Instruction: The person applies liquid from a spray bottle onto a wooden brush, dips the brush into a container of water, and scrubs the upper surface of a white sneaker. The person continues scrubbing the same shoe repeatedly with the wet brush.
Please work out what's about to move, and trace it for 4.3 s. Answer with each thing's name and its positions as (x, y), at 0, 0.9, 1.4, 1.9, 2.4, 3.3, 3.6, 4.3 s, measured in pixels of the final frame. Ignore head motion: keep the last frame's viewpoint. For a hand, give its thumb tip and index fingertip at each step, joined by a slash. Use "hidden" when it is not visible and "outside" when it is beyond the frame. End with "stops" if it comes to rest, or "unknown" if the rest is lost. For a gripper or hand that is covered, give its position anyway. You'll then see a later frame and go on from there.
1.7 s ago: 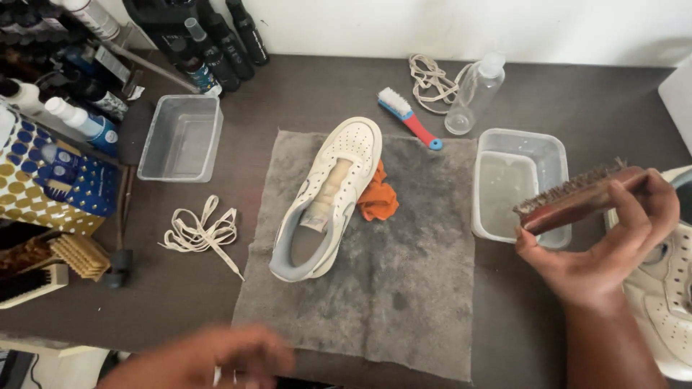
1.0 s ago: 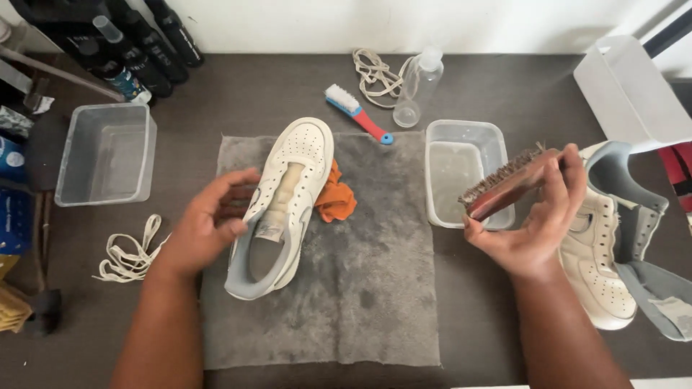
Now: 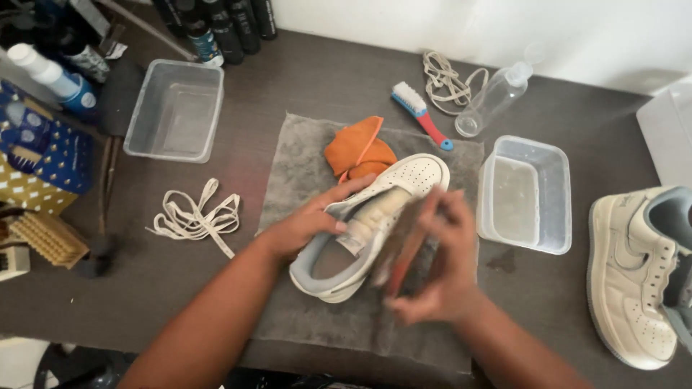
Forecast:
wooden shoe brush: (407, 244) (399, 243) (427, 205) (381, 259) (412, 205) (391, 250) (396, 236) (414, 206)
white unlaced sneaker: (365, 225) (367, 215) (370, 215) (362, 208) (365, 209) (362, 225) stops
left hand: (345, 229)/(374, 181) (336, 232)/(361, 172) (341, 237)/(364, 169) (336, 237)/(351, 169) (344, 233)/(356, 169) (340, 232)/(355, 178) (344, 223)/(355, 197) (378, 234)/(388, 210)
right hand: (389, 308)/(423, 218) (383, 300)/(408, 219) (402, 245)/(441, 180) (385, 306)/(376, 255) (389, 252)/(430, 182) (374, 310)/(397, 224) (377, 292)/(405, 211) (400, 243)/(430, 177)

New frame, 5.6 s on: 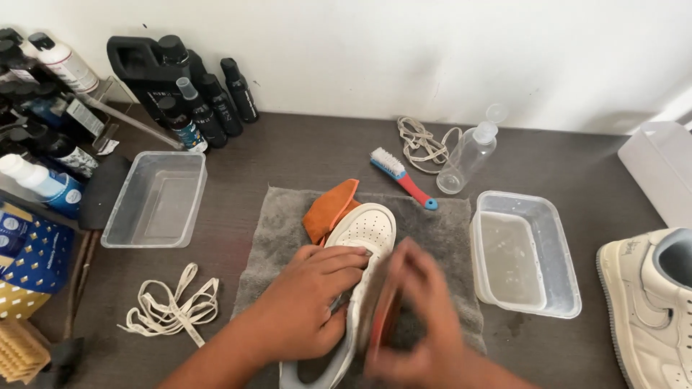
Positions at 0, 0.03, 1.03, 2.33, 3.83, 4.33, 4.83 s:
wooden shoe brush: (382, 308) (371, 328) (364, 357) (374, 314) (351, 367) (378, 294) (361, 347)
left hand: (343, 311)/(364, 280) (341, 312)/(363, 281) (330, 309)/(365, 277) (344, 294)/(363, 277) (347, 291)/(363, 279) (342, 294)/(357, 293) (331, 303)/(373, 279)
right hand: (375, 372)/(384, 280) outside/(375, 295) outside/(355, 346) (359, 380)/(375, 291) outside (364, 341)/(388, 253) outside/(347, 333)

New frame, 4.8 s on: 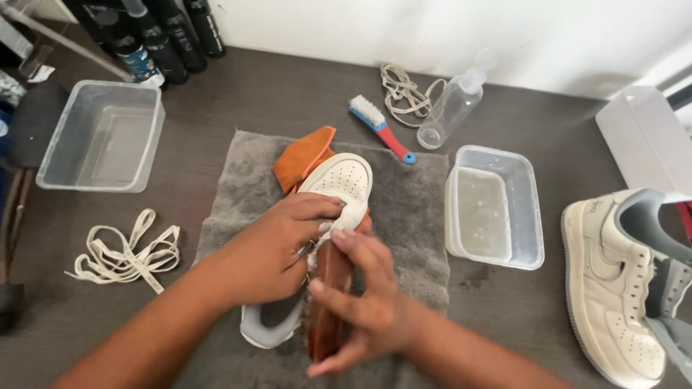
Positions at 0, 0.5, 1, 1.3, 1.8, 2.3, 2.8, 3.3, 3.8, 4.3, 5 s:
wooden shoe brush: (328, 299) (354, 236) (341, 265) (333, 283) (332, 281) (349, 255) (334, 301) (354, 252) (337, 282) (345, 255) (343, 252)
left hand: (299, 257)/(343, 234) (316, 254)/(341, 243) (302, 260)/(345, 235) (309, 256)/(345, 237) (306, 257)/(340, 239) (305, 257)/(333, 242) (310, 255)/(334, 241) (313, 252)/(332, 242) (315, 248)/(328, 242) (311, 253)/(336, 241) (311, 255)/(329, 242)
right hand: (309, 377)/(314, 286) (336, 283)/(370, 194) (326, 330)/(339, 229) (324, 351)/(322, 259) (317, 359)/(328, 259) (332, 309)/(341, 224) (314, 365)/(323, 278) (334, 299)/(353, 223) (314, 348)/(326, 265) (330, 310)/(343, 224) (347, 322)/(349, 216)

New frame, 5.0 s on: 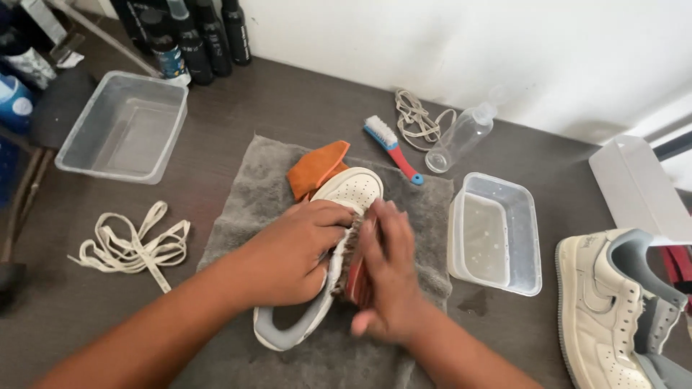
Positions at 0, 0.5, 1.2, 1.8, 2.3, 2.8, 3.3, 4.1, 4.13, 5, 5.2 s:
wooden shoe brush: (358, 259) (369, 250) (366, 251) (373, 226) (368, 252) (374, 254) (371, 254) (378, 240) (365, 258) (379, 242) (339, 303)
left hand: (322, 261)/(340, 250) (326, 258)/(340, 258) (328, 258)/(339, 259) (336, 256)/(335, 260) (327, 258)/(338, 252) (328, 256)/(340, 250) (331, 255)/(340, 251) (331, 255)/(340, 251) (329, 255)/(340, 251) (335, 256)/(341, 254) (329, 254)/(337, 253)
right hand: (356, 329)/(366, 226) (360, 310)/(388, 209) (353, 306)/(380, 230) (397, 252)/(390, 226) (396, 257)/(388, 246) (354, 308)/(389, 244) (352, 310)/(389, 229) (355, 271)/(393, 207) (346, 299)/(377, 227) (359, 275)/(389, 216) (343, 349)/(336, 288)

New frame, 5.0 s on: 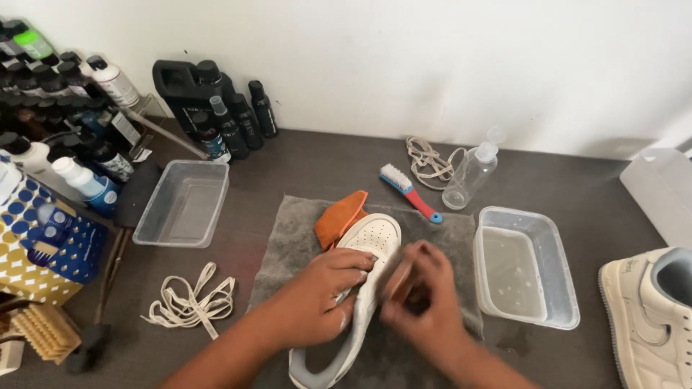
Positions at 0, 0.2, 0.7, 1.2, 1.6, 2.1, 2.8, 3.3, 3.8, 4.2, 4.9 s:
wooden shoe brush: (400, 279) (365, 340) (395, 284) (390, 289) (383, 300) (396, 270) (363, 330) (387, 279) (380, 308) (401, 264) (404, 255)
left hand: (357, 295)/(363, 293) (351, 293)/(358, 292) (354, 293)/(362, 290) (352, 293)/(365, 288) (349, 295)/(363, 290) (353, 296)/(365, 291) (350, 290)/(364, 289) (354, 292)/(373, 282) (348, 288)/(364, 286) stops
right hand: (384, 312)/(407, 253) (372, 386)/(361, 326) (371, 329)/(395, 260) (372, 338)/(399, 257) (359, 349)/(381, 275) (379, 305)/(408, 241) outside/(355, 313) (370, 325)/(389, 251) (363, 366)/(379, 285) (385, 294)/(411, 241) (386, 303)/(409, 238)

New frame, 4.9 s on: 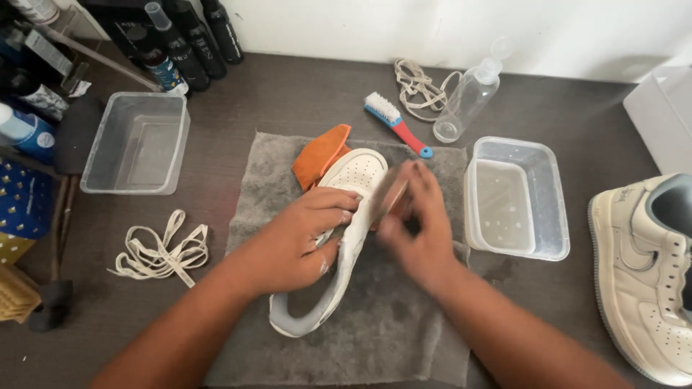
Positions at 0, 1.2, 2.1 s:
wooden shoe brush: (391, 198) (362, 263) (369, 252)
right hand: (372, 250)/(397, 179) (353, 319)/(349, 247) (339, 316)/(364, 214)

